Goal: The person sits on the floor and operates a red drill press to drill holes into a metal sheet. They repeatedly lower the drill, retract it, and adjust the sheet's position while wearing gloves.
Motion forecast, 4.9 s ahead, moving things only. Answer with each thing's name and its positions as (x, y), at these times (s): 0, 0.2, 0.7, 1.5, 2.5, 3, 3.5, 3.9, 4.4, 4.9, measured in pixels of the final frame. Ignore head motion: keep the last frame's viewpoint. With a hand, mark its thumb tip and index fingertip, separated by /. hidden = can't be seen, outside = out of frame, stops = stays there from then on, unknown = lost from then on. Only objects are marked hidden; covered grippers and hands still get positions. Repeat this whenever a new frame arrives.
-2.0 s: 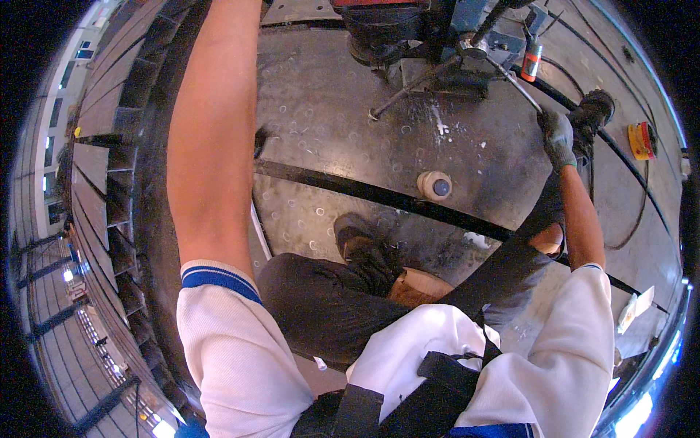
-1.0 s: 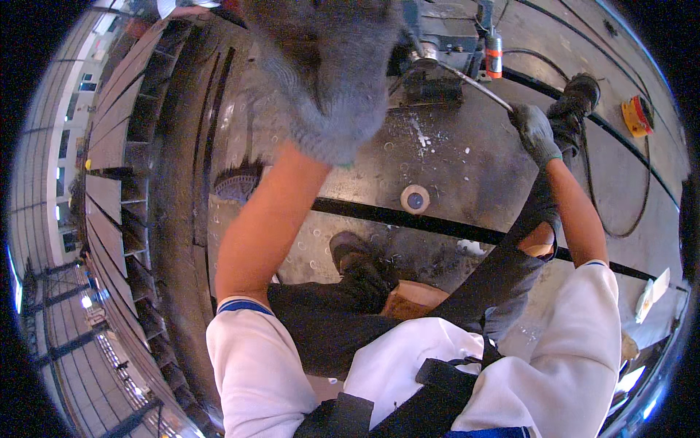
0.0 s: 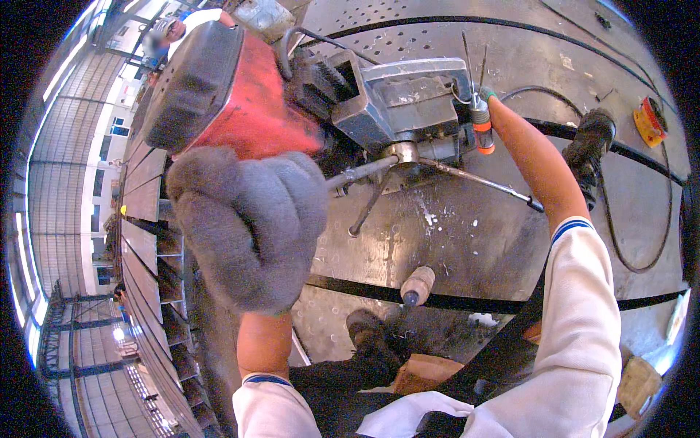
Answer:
red magnetic drill press with three-spoke feed handle: (334, 109) (335, 101) (394, 137) (305, 217) (275, 227) (266, 234) (332, 178) (409, 115) (414, 121) (414, 128)
left hand: (189, 214)/(240, 166) (208, 197)/(242, 125) (228, 137)/(246, 104) (210, 163)/(223, 147) (291, 210)/(286, 205) (292, 208)/(285, 199) (297, 211)/(289, 205) (294, 231)/(287, 226) (379, 218)/(368, 187) (387, 205)/(376, 188)
right hand: (453, 78)/(443, 85) (461, 76)/(450, 83) (531, 176)/(525, 171) (492, 130)/(475, 111) (228, 229)/(225, 218) (227, 236)/(220, 223) (364, 206)/(372, 184) (549, 154)/(554, 142) (471, 185)/(467, 196) (466, 193)/(462, 194)

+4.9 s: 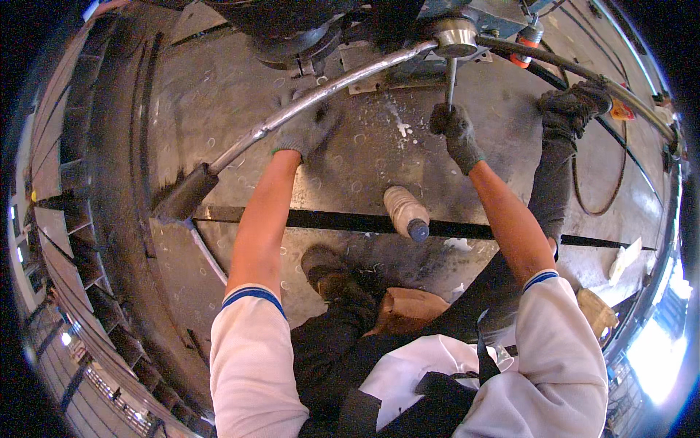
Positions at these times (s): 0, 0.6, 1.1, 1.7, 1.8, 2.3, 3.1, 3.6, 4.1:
red magnetic drill press with three-spoke feed handle: (385, 27) (380, 26) (382, 18) (429, 40) (425, 34) (374, 10) outside outside outside
beige plastic coolant bottle with blue cap: (406, 212) (406, 212) (411, 208) (426, 227) (422, 231) (423, 219) (420, 189) (438, 190) (438, 198)
left hand: (340, 114)/(323, 95) (341, 153)/(328, 128) (415, 217)/(405, 172) (424, 181)/(412, 165) (417, 178)/(409, 161) (407, 160)/(414, 146) (401, 132)/(417, 138) (410, 130)/(435, 128) (414, 128)/(438, 128)
right hand: (443, 107)/(434, 108) (459, 103)/(446, 113) (634, 91)/(631, 58) outside outside (131, 151)/(144, 142) (156, 114)/(142, 113) (176, 105)/(149, 101) (152, 122)/(128, 124)

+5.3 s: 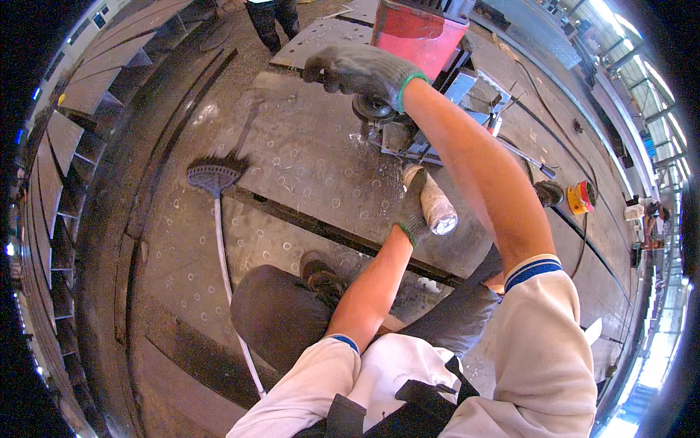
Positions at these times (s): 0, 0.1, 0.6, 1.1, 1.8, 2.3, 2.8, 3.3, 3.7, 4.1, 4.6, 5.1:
red magnetic drill press with three-spoke feed handle: (429, 74) (419, 69) (439, 76) (423, 78) (429, 76) (422, 73) (429, 77) (435, 81) (420, 74) (447, 84) (431, 74) (439, 78)
beige plastic coolant bottle with blue cap: (430, 199) (423, 196) (417, 211) (390, 227) (391, 226) (389, 225) (419, 202) (431, 195) (422, 190) (440, 194) (429, 189) (434, 190)
left hand: (419, 167)/(427, 181) (411, 166)/(421, 178) (419, 190)/(420, 192) (404, 215)/(393, 210) (408, 220)/(398, 216) (400, 214)/(392, 213) (417, 179)/(425, 185) (422, 169)/(432, 180) (431, 170)/(438, 180) (434, 170)/(447, 178) (426, 164)/(435, 172) (421, 161)/(432, 175)
right hand: (325, 82)/(307, 75) (312, 83)/(297, 77) (350, 73)/(318, 66) (323, 83)/(303, 75) (325, 80)/(306, 74) (328, 86)/(299, 78) (329, 89)/(306, 83) (344, 96)/(320, 91) (336, 92)/(311, 89) (350, 94)/(328, 88) (326, 87)/(301, 84) (336, 89)/(315, 83)

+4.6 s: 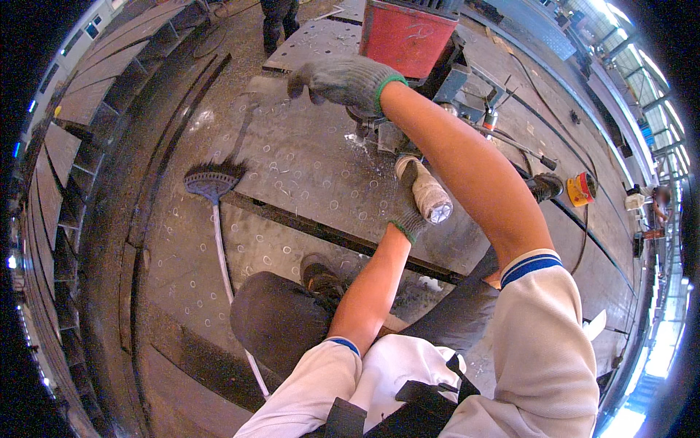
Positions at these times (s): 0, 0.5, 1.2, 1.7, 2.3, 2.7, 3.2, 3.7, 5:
right hand: (316, 93)/(292, 91) (327, 94)/(306, 89) (308, 98)/(294, 97) (317, 92)/(299, 91) (317, 99)/(300, 96) (337, 95)/(312, 94) (310, 96)/(293, 97) (323, 95)/(299, 96) (316, 99)/(302, 100)

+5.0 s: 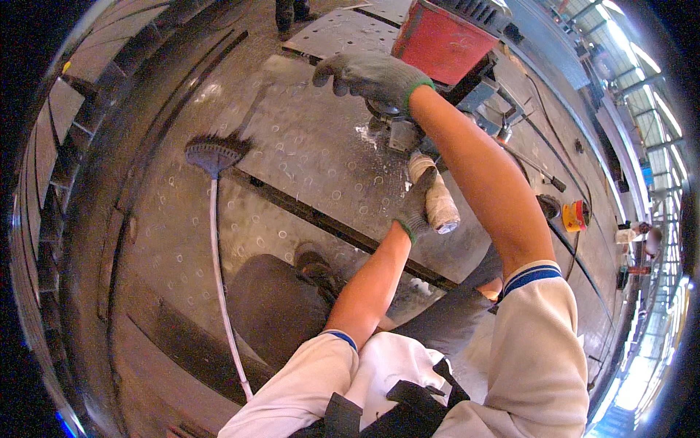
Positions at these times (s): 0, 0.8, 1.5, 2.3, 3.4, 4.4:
beige plastic coolant bottle with blue cap: (434, 194) (426, 205) (417, 205) stops
left hand: (445, 174)/(444, 178) (421, 178)/(434, 184) (413, 180)/(424, 187) (413, 180)/(425, 187) (416, 183)/(427, 191) (412, 183)/(421, 189)
right hand: (344, 83)/(328, 82) (340, 83)/(319, 77) (331, 85)/(309, 79) (328, 83)/(310, 79) (330, 86)/(314, 81) (326, 86)/(307, 82)

